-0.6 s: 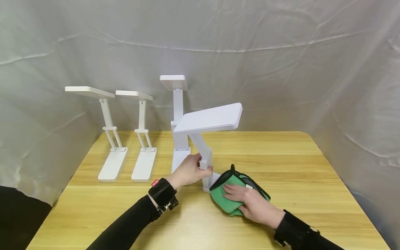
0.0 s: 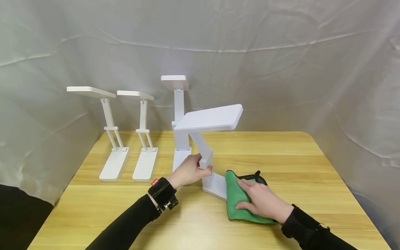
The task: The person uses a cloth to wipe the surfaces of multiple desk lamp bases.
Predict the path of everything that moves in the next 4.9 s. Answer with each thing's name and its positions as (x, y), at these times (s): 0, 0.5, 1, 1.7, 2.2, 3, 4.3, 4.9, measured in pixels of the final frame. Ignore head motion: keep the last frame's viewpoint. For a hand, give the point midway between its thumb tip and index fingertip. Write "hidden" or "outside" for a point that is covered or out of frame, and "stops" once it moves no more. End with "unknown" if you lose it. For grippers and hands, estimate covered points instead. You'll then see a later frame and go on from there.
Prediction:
green cloth with black trim: (241, 197) (244, 201) (239, 204) (236, 203) (230, 208) (236, 204) (234, 200) (227, 203)
left hand: (212, 165) (211, 170) (211, 167) (211, 166) (211, 167) (210, 166) (209, 172) (209, 172)
right hand: (237, 192) (238, 195) (234, 202) (234, 203) (226, 203) (232, 200) (227, 188) (225, 201)

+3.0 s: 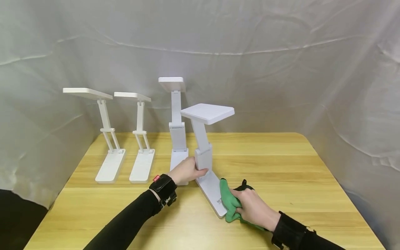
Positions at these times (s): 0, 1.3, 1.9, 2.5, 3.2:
white folding desk lamp: (204, 149) (204, 150) (204, 150) (209, 145) (221, 128)
green cloth with black trim: (233, 203) (231, 200) (225, 203) (236, 203) (247, 193)
left hand: (207, 167) (207, 172) (206, 173) (209, 169) (217, 149)
right hand: (229, 200) (224, 188) (222, 201) (237, 202) (249, 185)

